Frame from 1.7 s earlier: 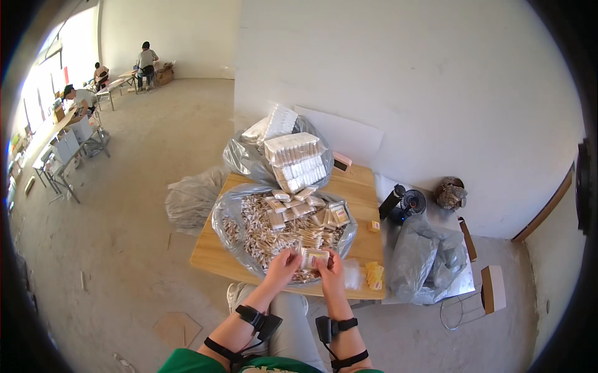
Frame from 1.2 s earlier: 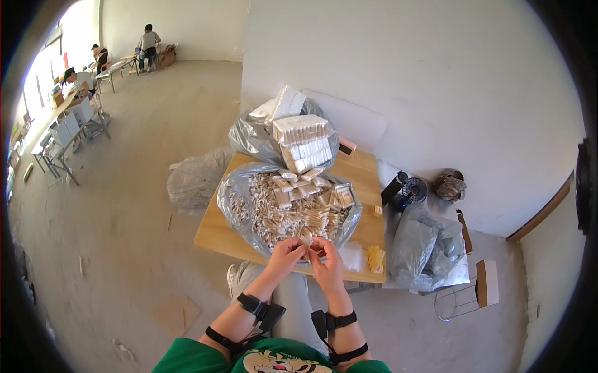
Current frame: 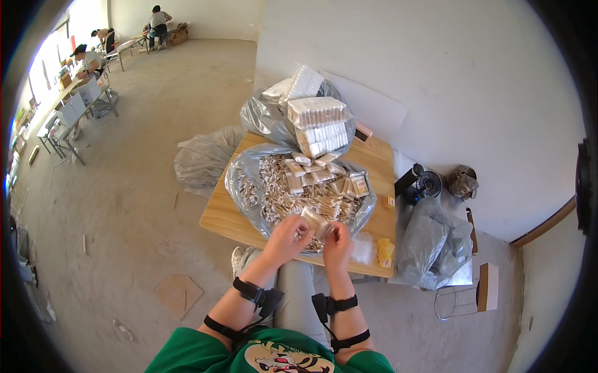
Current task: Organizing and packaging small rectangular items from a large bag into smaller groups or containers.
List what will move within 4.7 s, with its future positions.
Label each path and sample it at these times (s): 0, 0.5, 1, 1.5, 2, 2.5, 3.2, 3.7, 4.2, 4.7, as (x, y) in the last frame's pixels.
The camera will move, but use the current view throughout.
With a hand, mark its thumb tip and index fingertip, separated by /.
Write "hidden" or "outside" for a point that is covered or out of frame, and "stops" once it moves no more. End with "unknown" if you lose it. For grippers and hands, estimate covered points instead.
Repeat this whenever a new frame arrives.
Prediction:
clear plastic cotton swab packet: (315, 224) (311, 211) (306, 205) (308, 196) (315, 200) (305, 188) (306, 202) (325, 223) (355, 247) (357, 247)
small yellow label card: hidden hidden hidden hidden hidden hidden (348, 225) (383, 258) (387, 260) hidden
bunch of cotton swabs: hidden hidden hidden hidden (319, 202) (325, 196) (334, 202) stops
left hand: (312, 233)/(305, 229) (309, 207)/(304, 202) (307, 188)/(307, 191) (301, 177)/(303, 180) (306, 185)/(300, 192) (302, 173)/(296, 177) (297, 185)/(291, 194) (320, 204)/(316, 213) (352, 233)/(347, 239) (325, 211)/(319, 217)
right hand: (331, 230)/(331, 225) (325, 203)/(324, 198) (319, 194)/(318, 196) (328, 195)/(317, 197) (333, 197)/(328, 202) (328, 192)/(337, 188) (347, 233)/(349, 228) (386, 261)/(386, 260) (369, 252)/(368, 252) (369, 252)/(378, 249)

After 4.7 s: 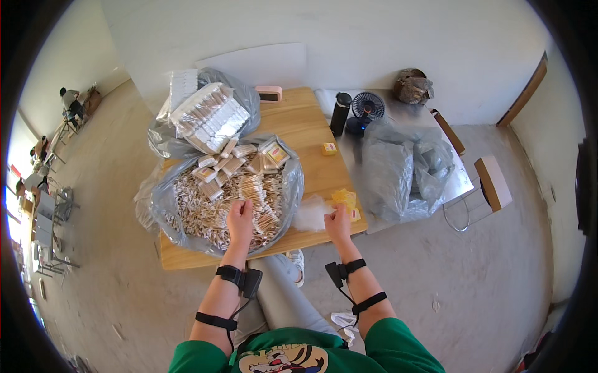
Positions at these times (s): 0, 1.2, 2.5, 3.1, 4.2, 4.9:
clear plastic cotton swab packet: (211, 189) (210, 190) (222, 209) (224, 208) (237, 195) (220, 191)
left hand: (250, 201)/(250, 210) (211, 192)/(209, 189) (221, 208)/(221, 214) (227, 204)/(225, 207) (226, 193)/(220, 198) (223, 191)/(218, 191)
right hand: (328, 215)/(337, 207) (313, 204)/(317, 191) (234, 207)/(233, 196) (231, 206)/(225, 193) (255, 188)/(252, 186) (225, 185)/(226, 183)

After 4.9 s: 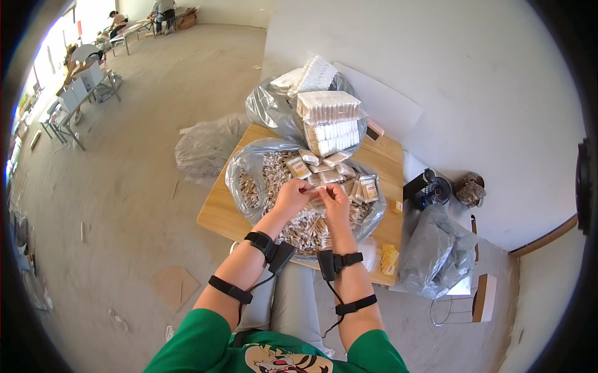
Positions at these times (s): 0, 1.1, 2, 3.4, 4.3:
clear plastic cotton swab packet: (316, 192) (312, 197) (306, 193) (309, 209) (359, 251)
small yellow label card: hidden (314, 198) (310, 194) (386, 261) (388, 268)
left hand: (317, 193)/(310, 190) (302, 183)/(301, 188) (294, 180)/(289, 183) (295, 195)/(295, 206) (315, 208)/(314, 200)
right hand: (321, 189)/(322, 187) (332, 194)/(324, 197) (337, 187)/(337, 196) (388, 259)/(391, 261) (371, 256)/(380, 255)

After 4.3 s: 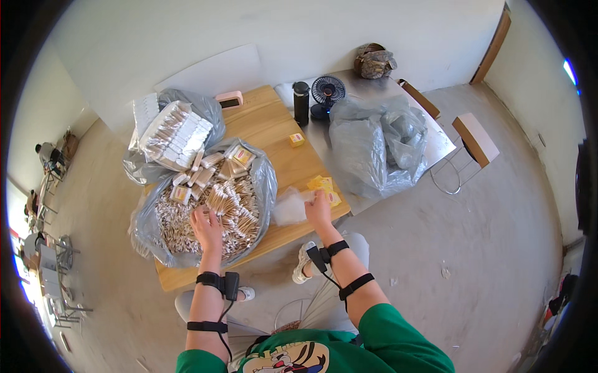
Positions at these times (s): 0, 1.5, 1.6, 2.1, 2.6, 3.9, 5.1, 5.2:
left hand: (213, 213)/(206, 207) (201, 215)/(194, 208) stops
right hand: (307, 203)/(315, 194) (247, 195)/(244, 185) (224, 202)/(220, 188) (213, 214)/(211, 199) unknown

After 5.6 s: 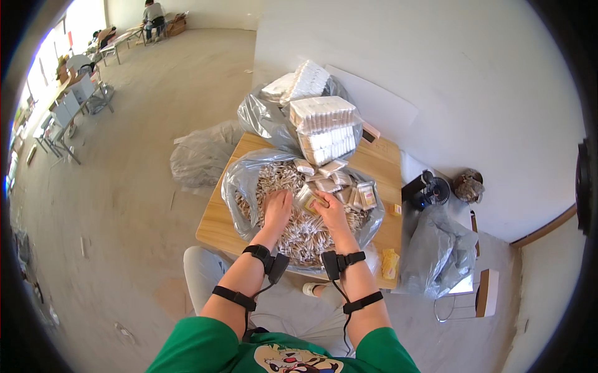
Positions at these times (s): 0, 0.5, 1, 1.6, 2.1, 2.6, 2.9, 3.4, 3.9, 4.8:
clear plastic cotton swab packet: (308, 199) (312, 211) (314, 221) (318, 218) (319, 215) (317, 210) (316, 212) (316, 206) (317, 213) (316, 219)
left hand: (291, 194)/(289, 193) (309, 204)/(306, 206) (312, 215)/(310, 218) (310, 217)/(306, 217) (312, 207)/(303, 204) (314, 207)/(309, 203) (316, 206)/(310, 204) (309, 193)/(304, 195) (310, 196)/(302, 202) (308, 208)/(302, 212)
right hand: (314, 203)/(316, 192) (315, 212)/(319, 205) (317, 220)/(318, 213) (327, 215)/(331, 210) (331, 216)/(331, 213) (325, 206)/(326, 203) (322, 201)/(321, 203) (330, 204)/(326, 205) (331, 208)/(326, 211) (329, 207)/(328, 213)

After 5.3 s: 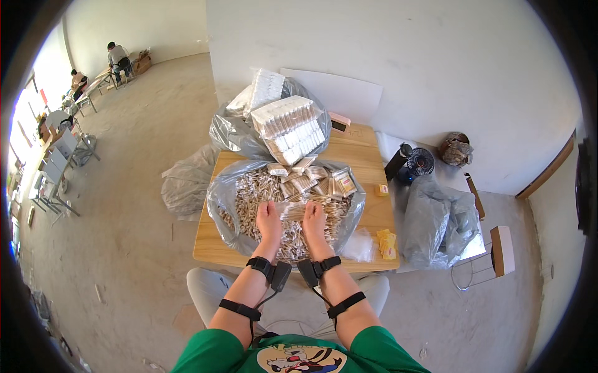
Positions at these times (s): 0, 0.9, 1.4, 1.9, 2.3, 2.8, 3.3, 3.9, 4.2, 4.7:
clear plastic cotton swab packet: (288, 212) (272, 202) (266, 202) (253, 205) (262, 206) (284, 215) (323, 229) (356, 241) (351, 244) hidden
small yellow label card: hidden hidden hidden (278, 208) (306, 208) (387, 241) (385, 235) hidden hidden hidden
bunch of cotton swabs: (298, 212) (313, 200) (314, 204) hidden hidden hidden hidden hidden hidden hidden
left hand: (273, 202)/(273, 209) (265, 190)/(260, 192) (256, 183)/(251, 185) (241, 195)/(236, 201) (249, 200)/(249, 209) (273, 206)/(273, 212) (314, 219)/(313, 224) (284, 211)/(279, 209) (271, 212)/(259, 198) (275, 215)/(263, 200)
right hand: (308, 201)/(308, 205) (321, 194)/(328, 192) (278, 211)/(282, 198) (278, 212)/(279, 207) (310, 214)/(307, 206) (389, 241)/(391, 240) (386, 241)/(388, 240) (366, 240)/(374, 237) (365, 232)/(373, 225) (338, 187)/(346, 173)

